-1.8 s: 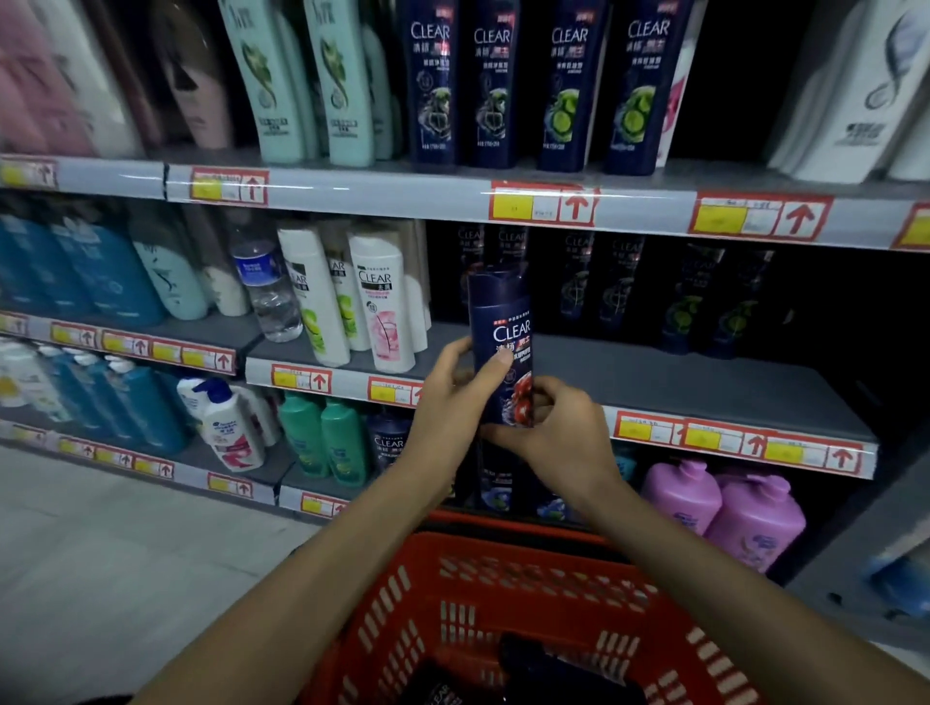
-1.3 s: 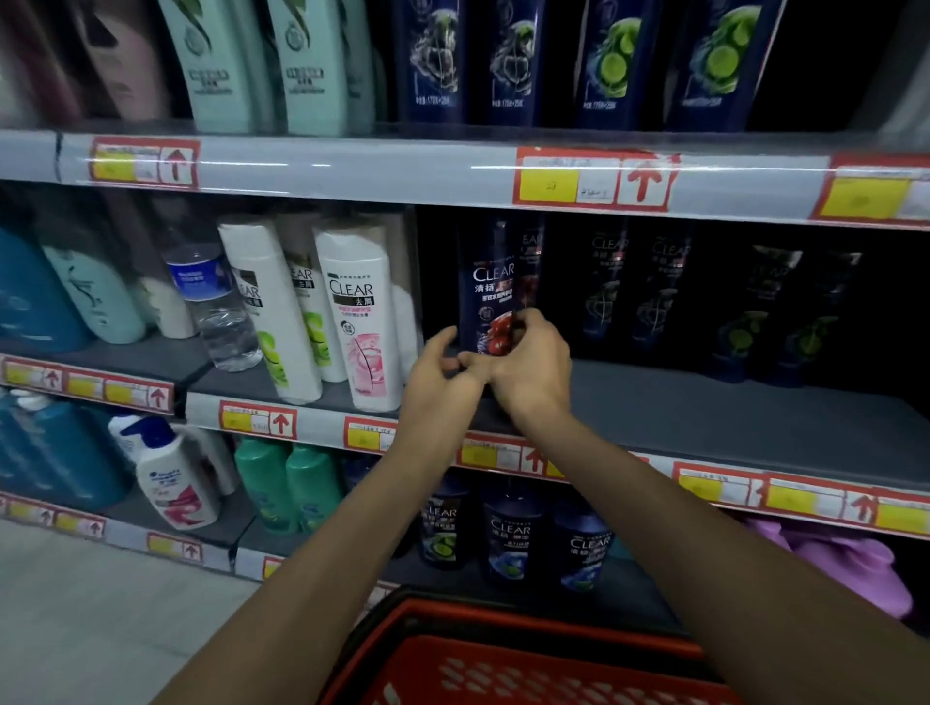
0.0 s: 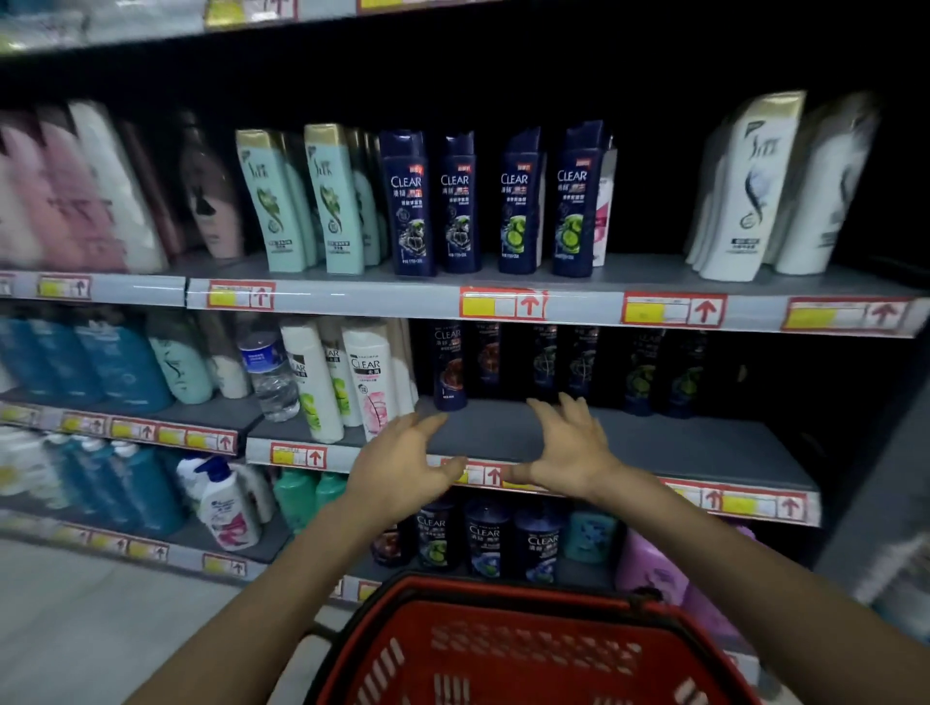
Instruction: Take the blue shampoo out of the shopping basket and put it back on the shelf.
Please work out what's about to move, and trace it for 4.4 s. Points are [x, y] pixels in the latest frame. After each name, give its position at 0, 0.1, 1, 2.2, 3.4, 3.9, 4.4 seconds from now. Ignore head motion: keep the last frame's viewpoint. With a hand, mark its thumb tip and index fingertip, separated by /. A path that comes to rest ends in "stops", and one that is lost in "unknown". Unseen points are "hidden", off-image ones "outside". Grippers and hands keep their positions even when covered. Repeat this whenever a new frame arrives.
blue Clear shampoo bottle with red graphic: outside outside outside outside [523, 657] [492, 632] [509, 539]
left hand: [463, 459]/[444, 412] [474, 481]/[452, 420] outside outside [523, 623]/[522, 635] [466, 581]/[505, 597] [523, 533]/[485, 494]
right hand: [497, 471]/[531, 395] [511, 498]/[541, 405] outside outside outside/[561, 703] [533, 677]/[553, 676] [494, 612]/[516, 575]

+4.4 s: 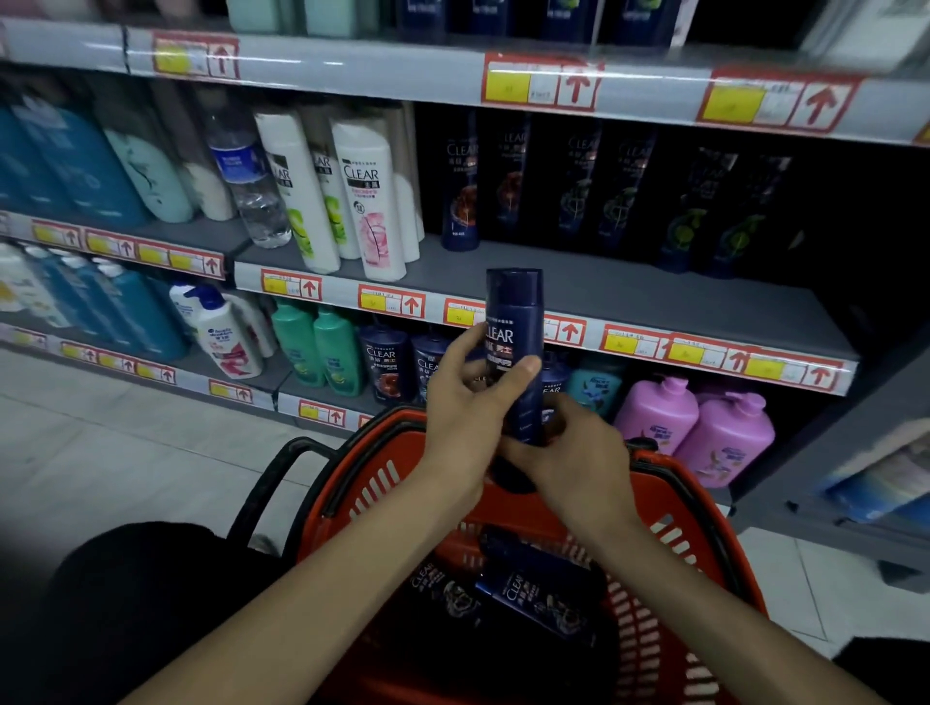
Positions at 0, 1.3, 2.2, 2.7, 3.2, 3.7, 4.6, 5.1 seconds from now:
blue Clear shampoo bottle with red graphic: [514, 371] [516, 182] [506, 210] stops
left hand: [531, 364]/[493, 324] [498, 244]/[488, 200] [486, 276]/[481, 222] [492, 392]/[490, 311] [462, 579]/[476, 516] [481, 610]/[501, 561] [541, 676]/[548, 650] [502, 551]/[517, 529]
right hand: [491, 437]/[517, 407] [502, 222]/[520, 222] [522, 272]/[556, 223] [547, 440]/[571, 341] [567, 648]/[558, 583] [639, 691]/[632, 684] [654, 698]/[632, 675] [654, 691]/[632, 673]

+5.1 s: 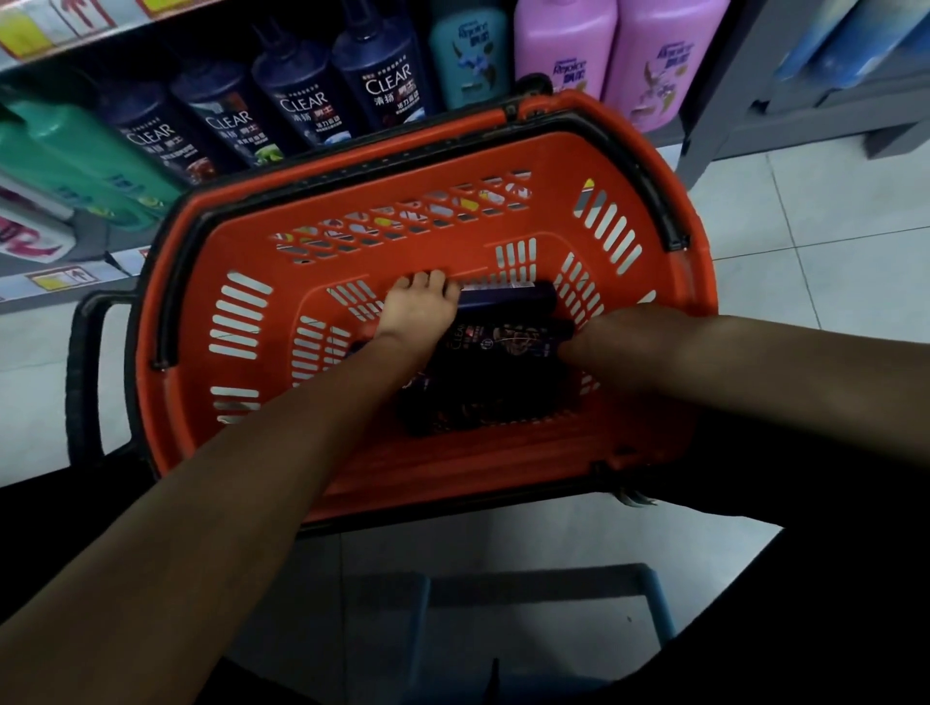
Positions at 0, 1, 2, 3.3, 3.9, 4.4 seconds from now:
blue Clear shampoo bottle with red graphic: [487, 301] [460, 258] [332, 145] outside outside outside
left hand: [430, 311]/[441, 282] [459, 217]/[434, 206] outside/[218, 57] outside outside outside
right hand: [595, 376]/[575, 368] [592, 346]/[557, 318] [359, 219]/[335, 161] [113, 117]/outside outside outside

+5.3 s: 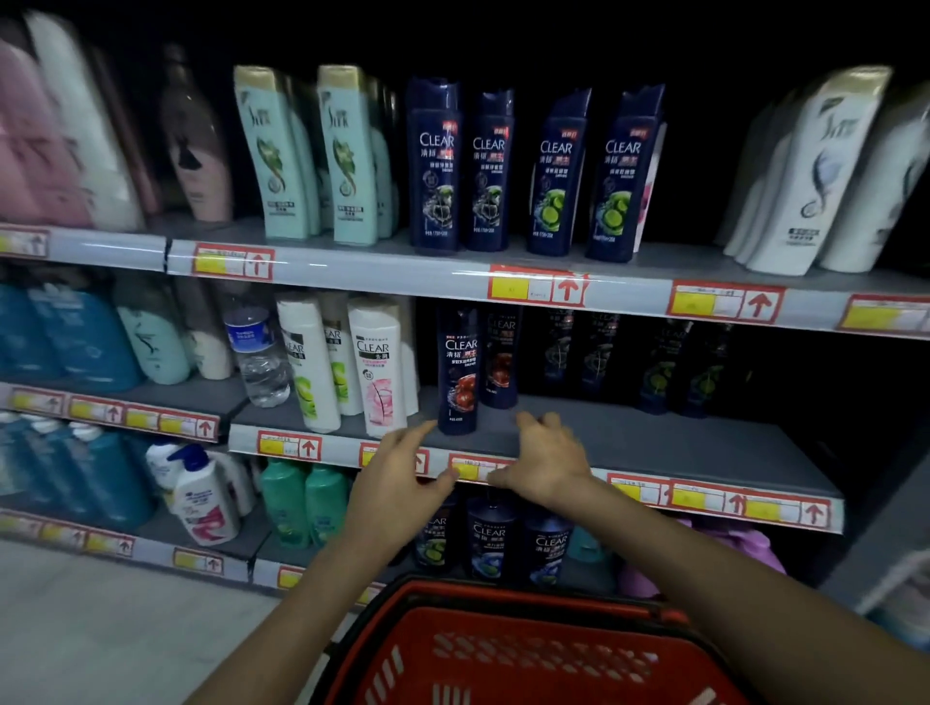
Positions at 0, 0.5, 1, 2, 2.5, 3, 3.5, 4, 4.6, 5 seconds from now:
blue Clear shampoo bottle with silver graphic: outside outside outside outside outside outside [616, 657] [615, 663] [581, 620] [594, 612]
left hand: [456, 469]/[434, 419] [494, 650]/[453, 550] outside/[504, 667] outside outside outside/[584, 701] [597, 686]/[584, 576] [614, 640]/[595, 621] [605, 615]/[559, 582] [593, 588]/[577, 556]
right hand: [486, 480]/[515, 423] [580, 691]/[594, 548] outside outside outside outside outside/[639, 680] outside [618, 676]/[565, 659] [573, 680]/[572, 616]

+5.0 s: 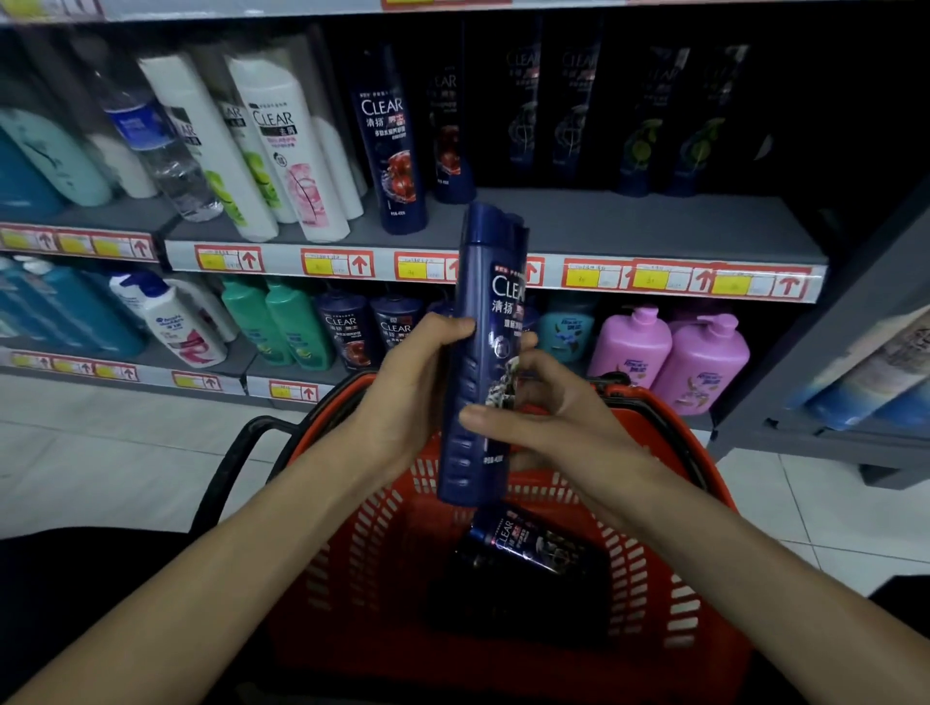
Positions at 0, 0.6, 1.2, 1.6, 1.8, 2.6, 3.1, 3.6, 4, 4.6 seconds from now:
blue Clear shampoo bottle with silver graphic: [485, 356] [497, 258] [529, 132] [526, 112] [521, 114] [520, 127] stops
blue Clear shampoo bottle with silver graphic: [530, 542] [530, 542] [530, 542] [530, 542] [530, 542] [530, 542] [530, 542] [564, 547] [563, 548] [515, 468]
left hand: [491, 337]/[501, 324] [506, 292]/[493, 265] [513, 170]/[499, 141] [538, 146]/[496, 131] [529, 159]/[490, 143] [517, 281]/[502, 222] [509, 533]/[521, 470] [503, 566]/[526, 513] [500, 537]/[515, 511] [480, 478]/[532, 419]
right hand: [466, 417]/[481, 371] [476, 304]/[517, 288] [504, 176]/[533, 158] [527, 157]/[552, 155] [502, 160]/[532, 167] [554, 332]/[594, 229] [619, 592]/[583, 541] [626, 589]/[619, 589] [638, 596]/[623, 590] [518, 535]/[546, 453]

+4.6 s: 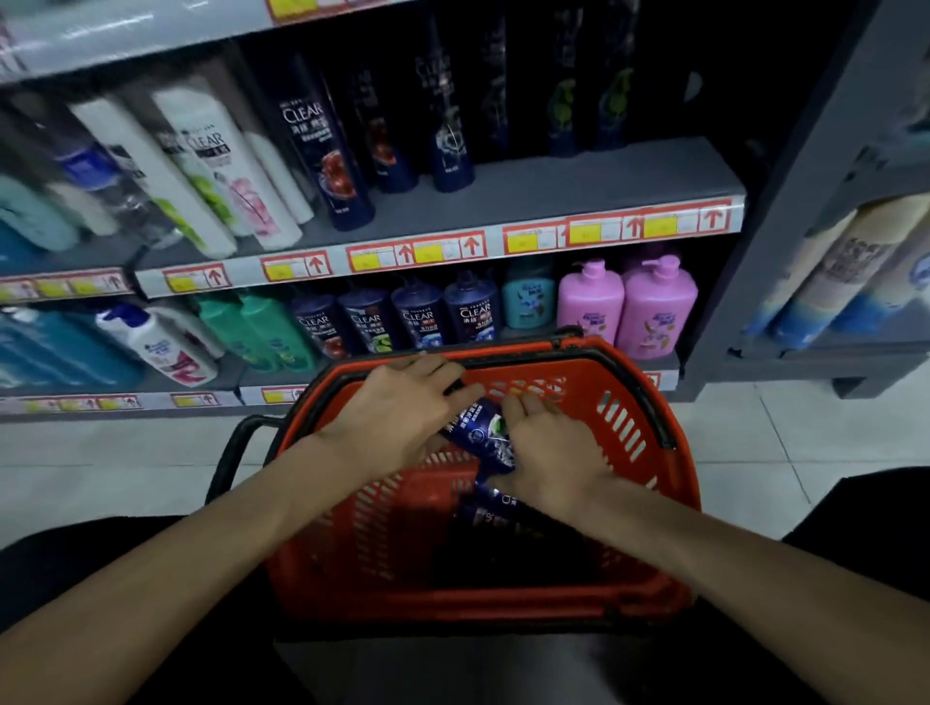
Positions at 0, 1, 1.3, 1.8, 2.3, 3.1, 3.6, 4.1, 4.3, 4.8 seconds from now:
blue Clear shampoo bottle with silver graphic: [477, 426] [485, 364] [495, 319] [524, 221] [532, 170] [505, 101] [509, 104] [503, 123] stops
left hand: [444, 439]/[483, 379] [422, 352]/[432, 358] [455, 319]/[469, 317] [520, 256]/[520, 228] [503, 187]/[497, 165] [479, 183]/[466, 122] [484, 195]/[475, 143] [457, 210]/[439, 148] [440, 211]/[418, 145] [461, 365]/[436, 285]
right hand: [487, 484]/[505, 409] [496, 378]/[446, 375] [509, 308]/[469, 316] [534, 251]/[534, 218] [493, 222]/[509, 212] [482, 151]/[519, 117] [493, 163]/[521, 148] [509, 201]/[533, 148] [492, 197]/[532, 132] [494, 389]/[508, 293]

